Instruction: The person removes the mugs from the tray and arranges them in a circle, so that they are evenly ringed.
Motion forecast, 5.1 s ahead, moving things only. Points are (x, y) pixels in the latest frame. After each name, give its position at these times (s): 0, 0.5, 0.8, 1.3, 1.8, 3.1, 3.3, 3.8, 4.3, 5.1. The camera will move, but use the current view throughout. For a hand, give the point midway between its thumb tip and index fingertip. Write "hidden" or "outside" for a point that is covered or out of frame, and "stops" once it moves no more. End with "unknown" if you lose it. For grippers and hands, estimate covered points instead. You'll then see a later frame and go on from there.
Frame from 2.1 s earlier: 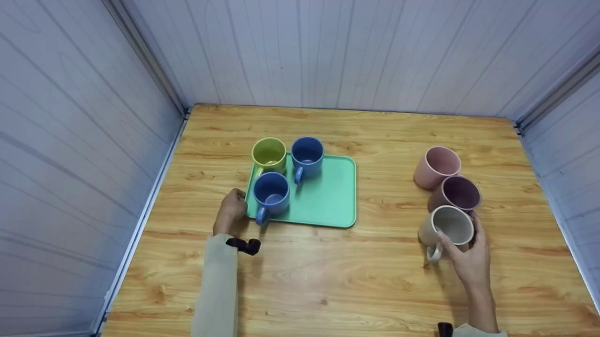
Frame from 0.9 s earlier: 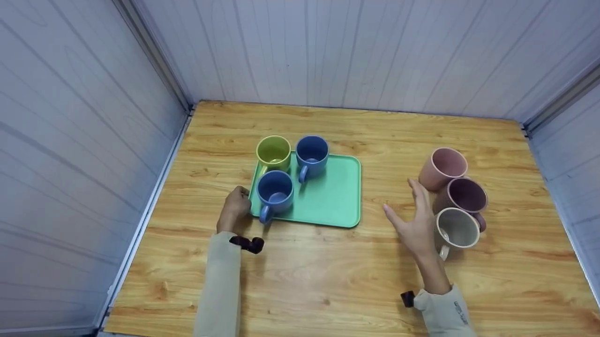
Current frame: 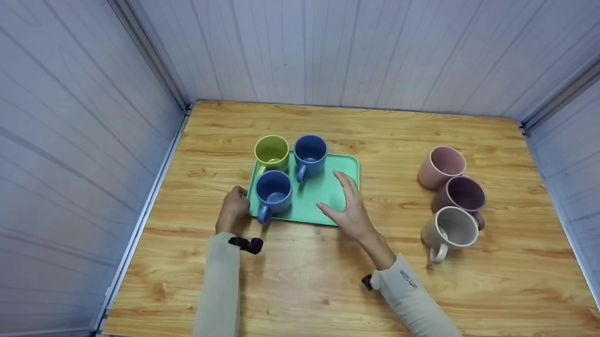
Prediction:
blue mug: (274, 192) (274, 192) (274, 192) (274, 192) (272, 192) (298, 197) (313, 194) (341, 195) (370, 198) (385, 200)
right hand: (324, 185) (299, 184) (284, 187) (276, 187) (272, 184) (296, 193) (311, 189) (342, 190) (371, 193) (388, 194)

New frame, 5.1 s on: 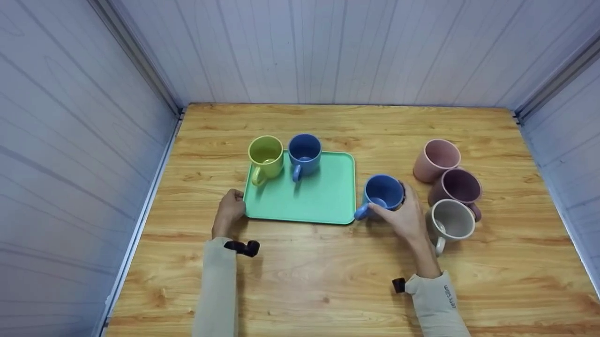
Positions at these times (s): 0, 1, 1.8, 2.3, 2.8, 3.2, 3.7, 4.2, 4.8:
blue mug: (382, 196) (390, 199) (400, 202) (407, 206) stops
right hand: (383, 190) (388, 194) (399, 198) (406, 203) (408, 203) (407, 203) (403, 184) (370, 163) (339, 152)

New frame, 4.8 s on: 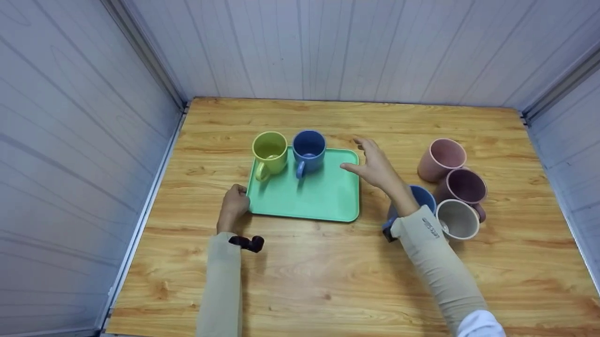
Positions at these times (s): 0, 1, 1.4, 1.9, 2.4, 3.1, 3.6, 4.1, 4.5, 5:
blue mug: (308, 151) (308, 151) (308, 151) (309, 149) (310, 150) (312, 154) (317, 153) (327, 153) (335, 155) (352, 159)
right hand: (344, 149) (319, 149) (314, 147) (311, 144) (310, 144) (310, 147) (316, 147) (326, 148) (334, 149) (353, 152)

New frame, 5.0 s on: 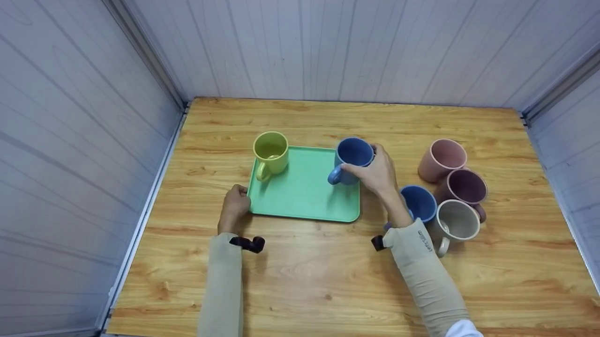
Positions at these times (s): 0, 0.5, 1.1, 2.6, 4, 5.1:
blue mug: (352, 159) (370, 163) (380, 169) (389, 174) stops
right hand: (354, 153) (371, 157) (381, 162) (392, 168) (392, 173) (389, 160)

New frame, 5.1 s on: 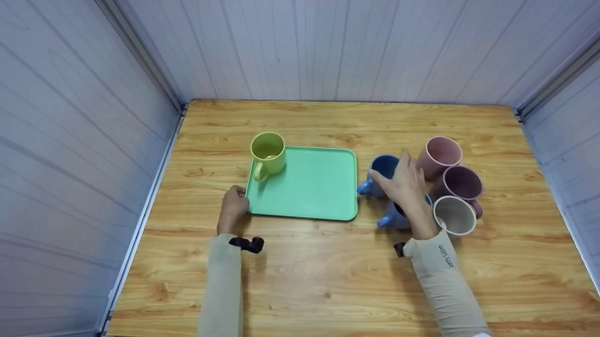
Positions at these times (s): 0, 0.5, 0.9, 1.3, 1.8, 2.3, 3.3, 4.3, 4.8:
yellow-green mug: (269, 152) (269, 152) (269, 152) (269, 152) (269, 152) (269, 152) (269, 152) (273, 153) (293, 145)
right hand: (385, 158) (374, 151) (362, 144) (338, 136) (305, 139) (286, 143) (271, 143) (271, 145) (291, 137)

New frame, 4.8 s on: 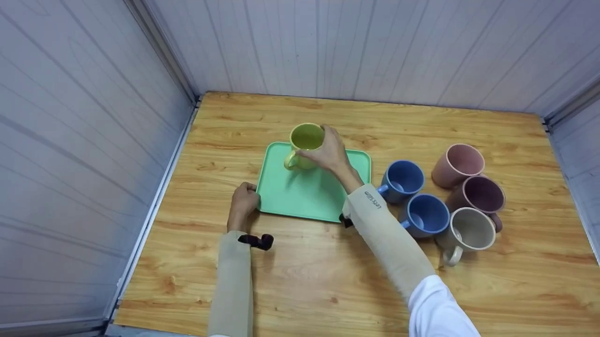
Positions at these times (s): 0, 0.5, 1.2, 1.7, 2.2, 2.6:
yellow-green mug: (307, 144) (334, 136) (382, 133) (400, 138) (408, 145) (412, 146)
right hand: (306, 136) (335, 127) (383, 122) (400, 129) (410, 135) (414, 139)

